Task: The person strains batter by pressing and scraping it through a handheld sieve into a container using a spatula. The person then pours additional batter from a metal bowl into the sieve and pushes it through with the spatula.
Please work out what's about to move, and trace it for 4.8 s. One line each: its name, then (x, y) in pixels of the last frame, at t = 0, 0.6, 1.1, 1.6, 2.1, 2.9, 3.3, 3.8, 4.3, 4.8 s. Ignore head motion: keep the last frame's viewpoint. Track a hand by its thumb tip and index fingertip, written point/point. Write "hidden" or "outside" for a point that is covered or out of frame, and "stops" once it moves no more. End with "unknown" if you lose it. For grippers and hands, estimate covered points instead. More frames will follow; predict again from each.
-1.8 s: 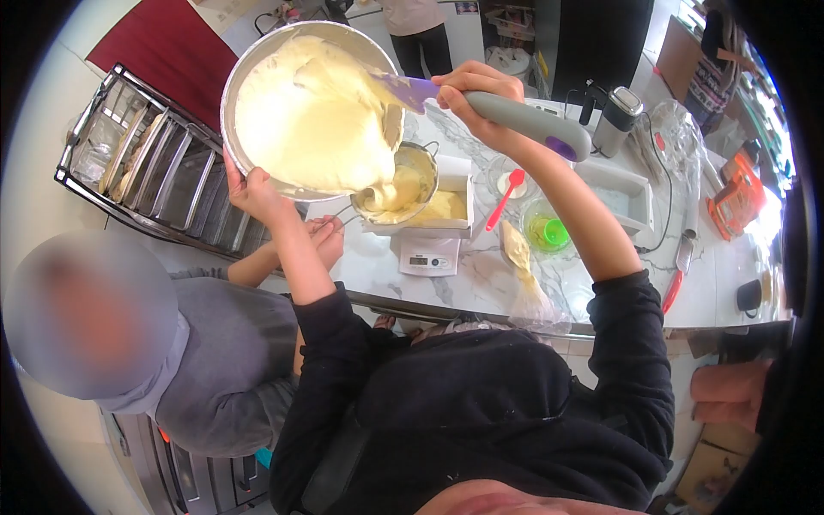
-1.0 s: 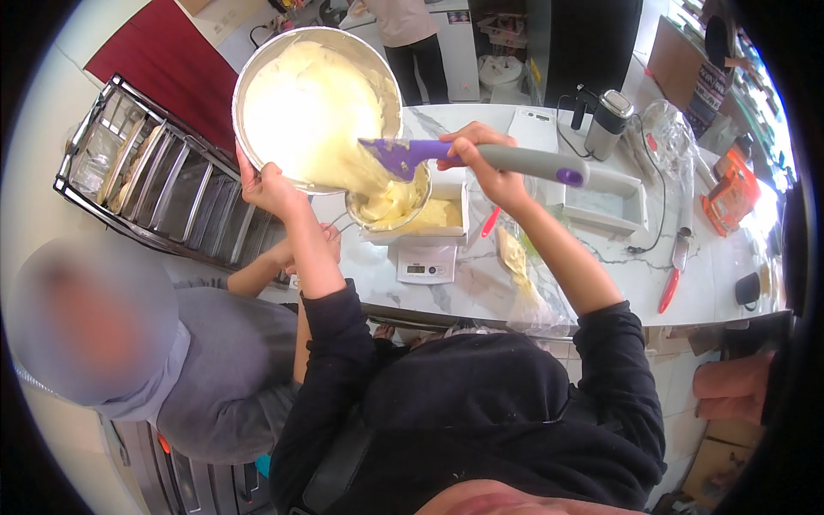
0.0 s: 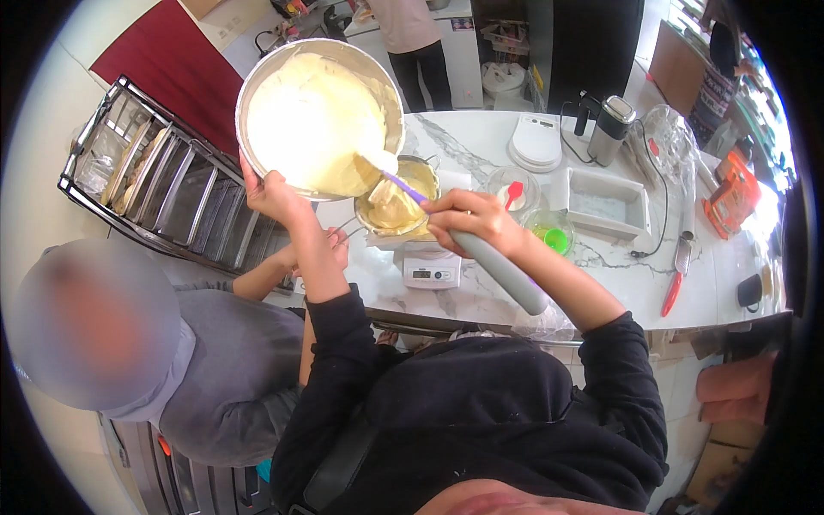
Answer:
metal bowl of batter: (321, 120) (315, 120) (304, 116) (309, 113) (295, 126) (305, 122) (316, 117) (308, 117) (302, 118) (309, 109)
purple spatula with grey handle: (451, 229) (480, 187) (491, 193) (462, 241) (493, 182) (480, 136) (480, 150) (483, 177) (472, 213) (468, 236)
left hand: (283, 173)/(247, 144) (278, 177)/(240, 148) (267, 176)/(228, 151) (275, 173)/(237, 147) (257, 189)/(218, 165) (270, 182)/(232, 154) (283, 171)/(246, 144) (277, 166)/(242, 145) (268, 165)/(234, 147) (267, 149)/(238, 131)
right hand: (438, 227)/(436, 222) (469, 176)/(468, 184) (480, 180)/(476, 189) (455, 244)/(454, 239) (481, 172)/(478, 176) (472, 116)/(463, 124) (481, 130)/(471, 139) (478, 163)/(478, 178) (458, 213)/(459, 210) (460, 243)/(459, 238)

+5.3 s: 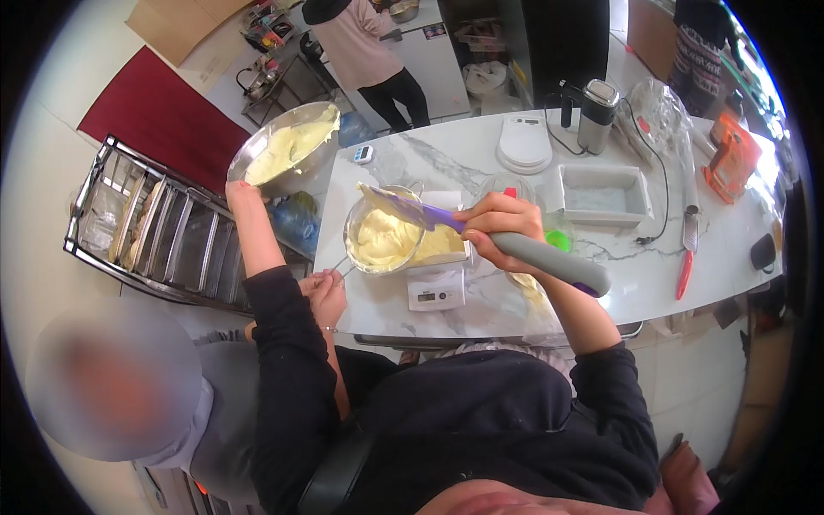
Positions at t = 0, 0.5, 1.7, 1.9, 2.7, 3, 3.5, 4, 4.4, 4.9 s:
metal bowl of batter: (286, 151) (337, 142) (402, 145) stops
purple spatula with grey handle: (479, 232) (471, 205) (483, 208) (487, 198) (471, 201) (481, 201) (469, 196) (447, 170) (440, 153) (445, 115)
metal handheld sieve: (385, 236) (385, 236) (385, 236) (385, 236) (381, 236) (379, 230) (382, 227) (390, 225) (393, 217) (394, 226)
left hand: (234, 163)/(230, 154) (295, 146)/(298, 139) (336, 163)/(343, 169) (296, 175)/(299, 183) (358, 278)/(347, 274) (354, 264)/(344, 268) (355, 263)/(343, 265) (358, 262)/(342, 265) (358, 263)/(347, 265) (365, 273)/(357, 272)
right hand: (470, 232)/(471, 233) (472, 202)/(470, 208) (476, 196)/(470, 206) (491, 190)/(484, 201) (469, 185)/(462, 196) (477, 183)/(469, 194) (455, 187)/(451, 193) (427, 176)/(432, 171) (418, 157)/(423, 157) (427, 88)/(435, 126)

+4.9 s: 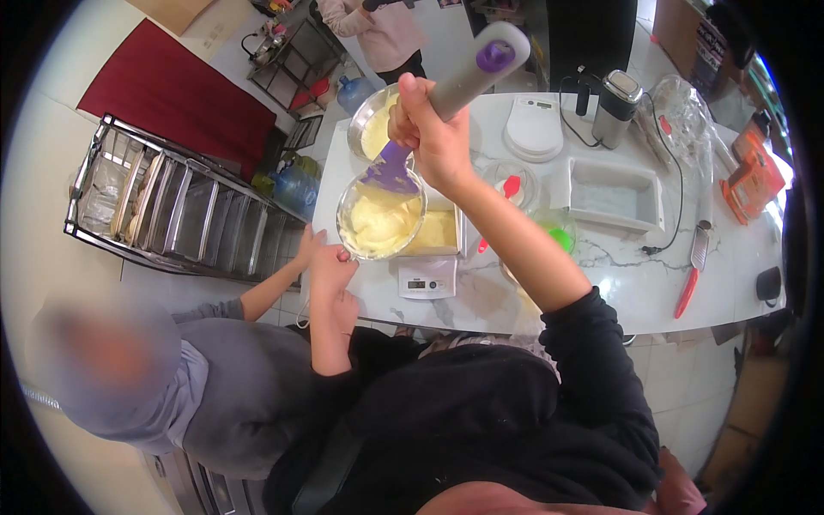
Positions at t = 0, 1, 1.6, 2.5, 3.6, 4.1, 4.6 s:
purple spatula with grey handle: (427, 113) (381, 157) (347, 201) (329, 176) (328, 184) (393, 135) (383, 145)
right hand: (405, 81)/(415, 125) (342, 146)/(364, 173) (304, 196)/(337, 212) (287, 188)/(324, 198) (293, 201)/(326, 208) (352, 119)/(375, 151) (346, 134)/(363, 161)

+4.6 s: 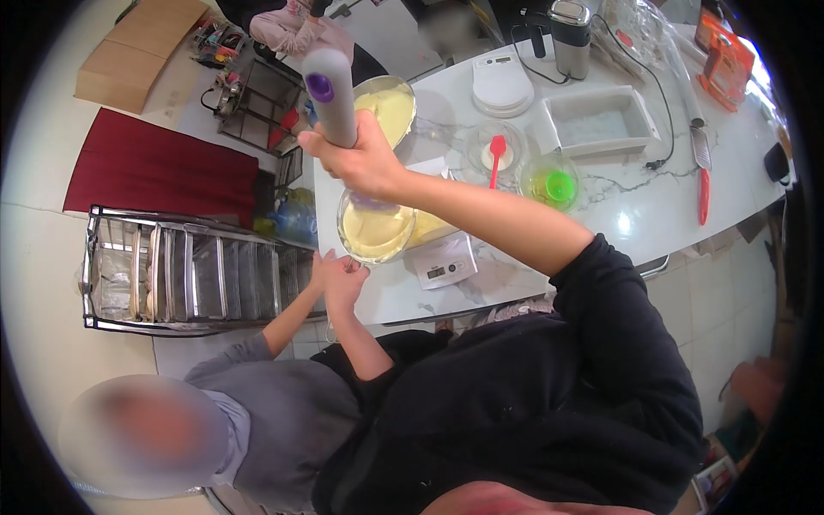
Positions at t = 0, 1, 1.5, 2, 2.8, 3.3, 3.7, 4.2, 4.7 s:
purple spatula with grey handle: (342, 135) (303, 194) (295, 207) (300, 177) (290, 207) (320, 168) (350, 134) (312, 142) (342, 141)
metal handheld sieve: (377, 221) (381, 213) (381, 206) (381, 216) (383, 203) (370, 220) (374, 219) stops
right hand: (304, 137)/(329, 158) (268, 217)/(293, 218) (262, 212)/(291, 219) (265, 188)/(291, 202) (263, 214)/(282, 222) (286, 178)/(313, 190) (301, 132)/(334, 155) (270, 166)/(305, 171) (292, 146)/(334, 163)

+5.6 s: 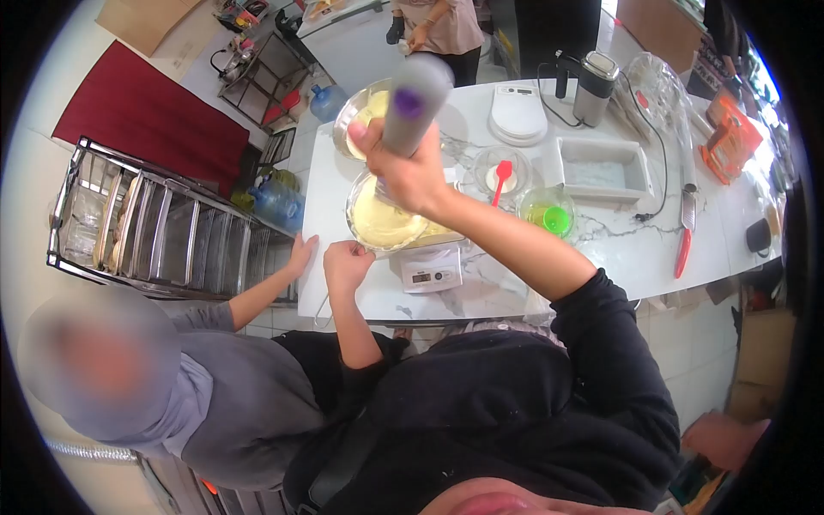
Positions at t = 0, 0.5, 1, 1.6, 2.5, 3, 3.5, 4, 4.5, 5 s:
purple spatula with grey handle: (400, 145) (405, 116) (403, 177) (428, 149) (389, 208) (391, 168) (374, 190) (356, 204) (374, 174) (365, 188)
metal handheld sieve: (389, 210) (390, 206) (385, 208) (389, 209) (384, 208) (365, 224) (364, 219) (375, 213) (362, 221) (372, 222)
left hand: (368, 255)/(360, 259) (370, 255)/(364, 258) (369, 251)/(364, 253) (369, 252)/(362, 256) (359, 260)/(353, 260) (347, 272)/(338, 254) (351, 263)/(339, 268) (353, 265)/(342, 268) (347, 264)/(336, 266) (355, 268)/(342, 266)
right hand: (352, 128)/(370, 158) (360, 108)/(375, 133) (362, 154)/(389, 189) (374, 136)/(401, 173) (338, 200)/(368, 213) (346, 164)/(376, 191) (330, 187)/(355, 206) (323, 186)/(333, 196) (333, 154)/(352, 190) (331, 161)/(354, 195)

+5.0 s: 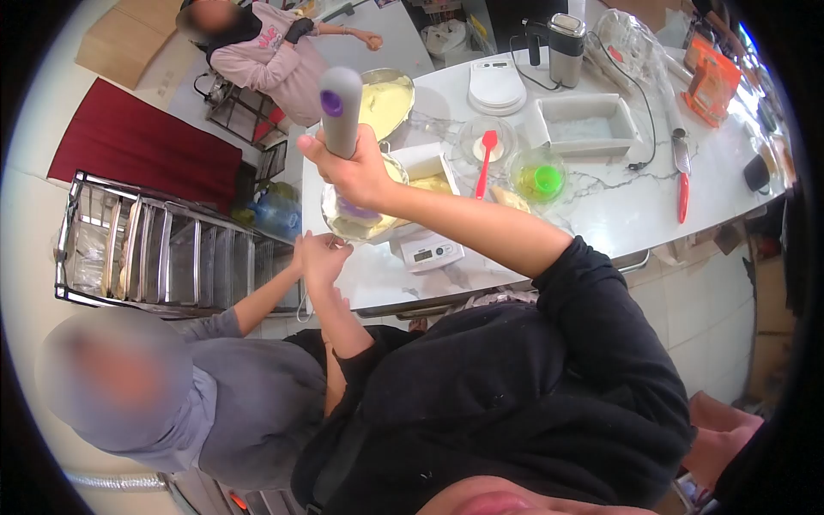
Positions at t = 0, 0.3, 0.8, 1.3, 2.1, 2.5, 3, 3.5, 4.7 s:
purple spatula with grey handle: (341, 149) (350, 147) (396, 113) (401, 96) (395, 83) (369, 121) (402, 69) (349, 149) (335, 124)
metal handheld sieve: (363, 202) (364, 200) (362, 198) (362, 195) (379, 183) (384, 189) (381, 177) (393, 162) (394, 163)
left hand: (352, 249)/(340, 250) (350, 247)/(339, 247) (345, 243)/(332, 246) (345, 245)/(332, 245) (358, 228)/(345, 232) (363, 229)/(352, 233) (366, 223)/(356, 228) (370, 215)/(360, 221) (371, 211)/(362, 215)
right hand: (307, 128)/(333, 157) (313, 131)/(336, 159) (364, 84)/(377, 120) (358, 75)/(379, 111) (363, 70)/(392, 95) (339, 124)/(369, 134) (379, 63)/(391, 88) (321, 150)/(344, 158) (309, 135)/(340, 145)

